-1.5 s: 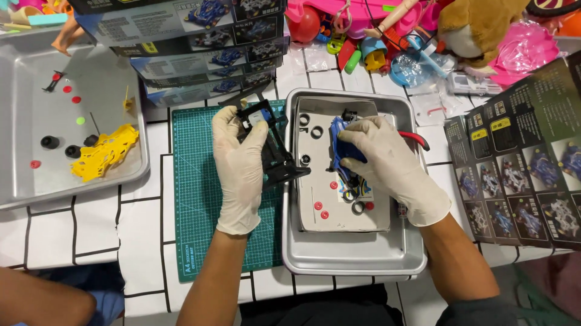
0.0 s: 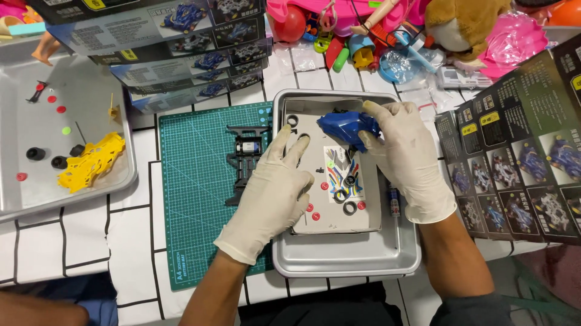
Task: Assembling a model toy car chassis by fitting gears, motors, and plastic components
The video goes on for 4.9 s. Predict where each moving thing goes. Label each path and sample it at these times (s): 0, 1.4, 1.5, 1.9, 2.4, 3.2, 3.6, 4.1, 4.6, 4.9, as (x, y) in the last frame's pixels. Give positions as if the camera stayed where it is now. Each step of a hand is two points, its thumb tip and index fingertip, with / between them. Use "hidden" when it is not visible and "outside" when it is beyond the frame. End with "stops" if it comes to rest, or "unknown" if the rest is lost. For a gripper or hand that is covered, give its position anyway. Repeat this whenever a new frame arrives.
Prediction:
left hand: (301, 194)/(305, 187) (306, 188)/(303, 185) (299, 175)/(303, 177) (306, 166)/(317, 147) (310, 168)/(325, 157) (318, 171)/(329, 149) (322, 173)/(331, 149) (316, 167)/(329, 144) (326, 171)/(331, 157) (327, 173)/(331, 162)
right hand: (368, 133)/(366, 105) (338, 146)/(330, 139) (339, 141)/(334, 136) (338, 143)/(336, 134) (337, 145)/(336, 137) (340, 140)/(333, 141) (341, 142)/(336, 145) (337, 143)/(335, 137) (332, 144)/(333, 143) (334, 148)/(335, 151)

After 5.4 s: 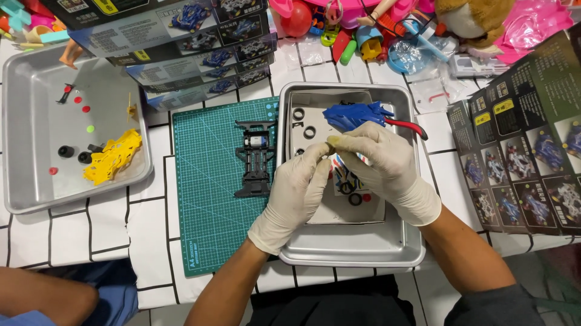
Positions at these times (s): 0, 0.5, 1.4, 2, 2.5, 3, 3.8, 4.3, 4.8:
black toy car chassis: (256, 158) (256, 158) (256, 158) (256, 158) (256, 158) (256, 158) (255, 158) (282, 148) (314, 161)
thin metal axle: (328, 153) (327, 152) hidden hidden hidden hidden (327, 146) (332, 134) (325, 135)
small green gear: hidden (332, 145) (336, 147) (330, 155) (325, 154) (321, 151) (318, 147) (323, 132) (315, 134)
left hand: (330, 159)/(333, 150) (326, 158)/(329, 149) (329, 163)/(326, 159) (338, 160)/(330, 149) (334, 157)/(329, 145) (326, 155)/(321, 143) (256, 156)/(239, 147) (278, 145)/(265, 107) (310, 153)/(306, 117)
right hand: (338, 143)/(334, 143) (334, 146)/(340, 124) (330, 157)/(333, 153) (333, 156)/(332, 157) (329, 154)/(327, 155) (330, 154)/(326, 153) (333, 144)/(327, 143) (335, 139)/(338, 133) (335, 141)/(334, 138)

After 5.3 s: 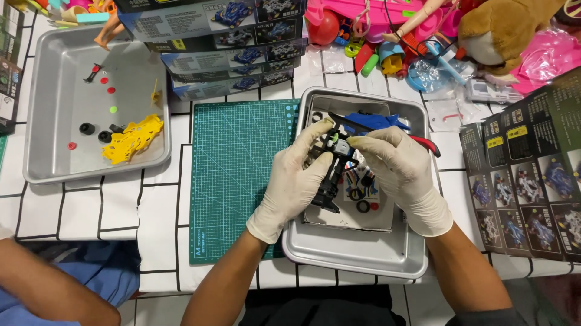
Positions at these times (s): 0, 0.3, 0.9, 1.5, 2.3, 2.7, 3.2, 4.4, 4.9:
black toy car chassis: (335, 163) (336, 164) (341, 167) (336, 169) (332, 174) (337, 171) (338, 172) (347, 167) (346, 167)
thin metal axle: (345, 139) (345, 140) (348, 140) (341, 148) (340, 151) (340, 152) (341, 148) (352, 147) (351, 147)
small green gear: (335, 138) (336, 138) (340, 140) (335, 147) (332, 149) (332, 151) (333, 146) (338, 148) (337, 148)
left hand: (331, 154)/(331, 123) (331, 154)/(333, 124) (333, 157)/(336, 127) (338, 156)/(334, 131) (334, 150)/(328, 136) (342, 157)/(332, 135) (341, 154)/(331, 134) (336, 150)/(333, 130) (330, 146)/(332, 141)
right hand: (360, 143)/(355, 142) (362, 142)/(356, 143) (369, 140)/(353, 142) (366, 141)/(352, 145) (367, 148)/(350, 148) (367, 147)/(353, 148) (363, 147)/(356, 146) (361, 146)/(366, 126) (363, 147)/(365, 135)

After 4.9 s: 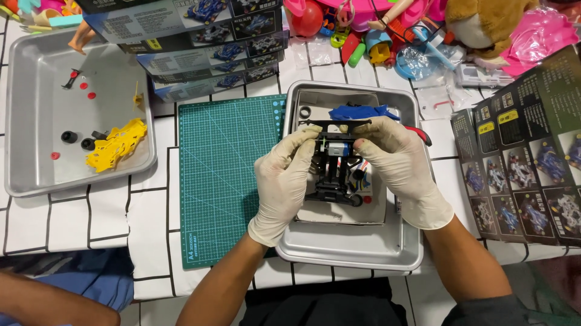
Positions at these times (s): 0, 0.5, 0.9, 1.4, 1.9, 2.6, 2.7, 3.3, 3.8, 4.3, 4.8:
left hand: (316, 142)/(318, 137) (316, 142)/(315, 138) (307, 137)/(305, 134) (313, 141)/(310, 135) (315, 144)/(309, 127) (313, 143)/(309, 127) (312, 143)/(308, 126) (313, 144)/(310, 128) stops
right hand: (351, 141)/(353, 128) (348, 138)/(351, 127) (348, 134)/(347, 128) (351, 138)/(351, 144) (354, 136)/(353, 139) (350, 134)/(350, 130) (355, 132)/(352, 137) (353, 136)/(353, 139) (351, 135)/(352, 135) (353, 135)/(353, 140) (353, 130)/(352, 141)

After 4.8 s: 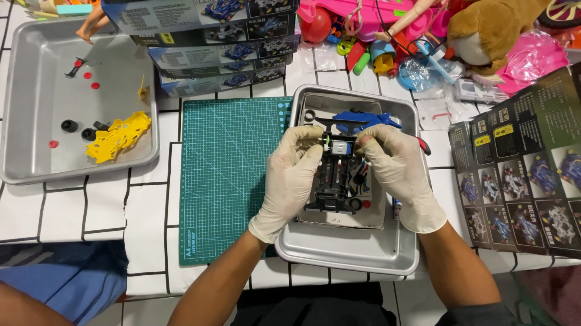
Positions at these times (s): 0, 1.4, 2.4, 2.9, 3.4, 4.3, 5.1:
black toy car chassis: (337, 165) (309, 143) (291, 132) (315, 146) (329, 157) stops
blue car body shell: (365, 120) (360, 129) (354, 129) stops
thin metal axle: (340, 140) (309, 116) (292, 104) (321, 120) (336, 132) stops
small green gear: (327, 141) (295, 118) (274, 108) (305, 122) (322, 132) stops
black toy wheel: hidden (359, 179) (353, 179) (369, 143) (372, 135) (363, 143) (362, 143)
left hand: (321, 146)/(320, 133) (300, 135)/(286, 107) (277, 122)/(260, 90) (303, 136)/(295, 105) (320, 146)/(315, 115) (322, 148)/(320, 119) (321, 147)/(320, 119)
right hand: (359, 134)/(357, 145) (363, 152)/(367, 111) (355, 177)/(348, 169) (367, 149)/(359, 134) (366, 138)/(369, 120) (357, 143)/(360, 128) (357, 141)/(359, 126)

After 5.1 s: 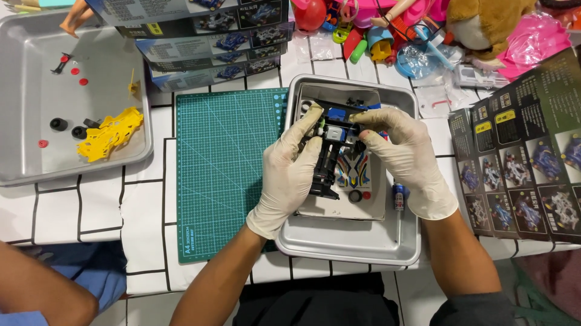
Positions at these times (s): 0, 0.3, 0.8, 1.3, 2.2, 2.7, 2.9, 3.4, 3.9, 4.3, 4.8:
black toy car chassis: (330, 149) (330, 149) (329, 149) (328, 150) (270, 117) (257, 117) (255, 120) (260, 115) (265, 115) (277, 118) (323, 110)
blue car body shell: (351, 119) (351, 119) (351, 119) (351, 119) (343, 132) (362, 119) (336, 127) (353, 123) stops
thin metal axle: (337, 126) (337, 126) (337, 126) (335, 127) (261, 86) hidden hidden hidden hidden hidden hidden
small green gear: (321, 124) (321, 124) (321, 124) (320, 124) (248, 96) hidden hidden hidden hidden hidden (298, 137)
black toy wheel: (360, 133) (360, 133) (358, 133) (357, 131) (280, 77) (253, 75) (247, 82) (236, 89) (241, 89) (245, 89) (287, 104)
black toy wheel: hidden hidden hidden hidden hidden (303, 147) (303, 147) (303, 147) (317, 148) (331, 150) (367, 127)
right hand: (355, 131)/(357, 116) (357, 130)/(357, 117) (353, 132)/(357, 116) (350, 134)/(356, 119) (359, 123)/(357, 109) (326, 137)/(323, 126) (343, 137)/(338, 125) (368, 158)/(357, 142) (307, 157)/(306, 144) (331, 151)/(321, 135) (370, 119)/(365, 106)

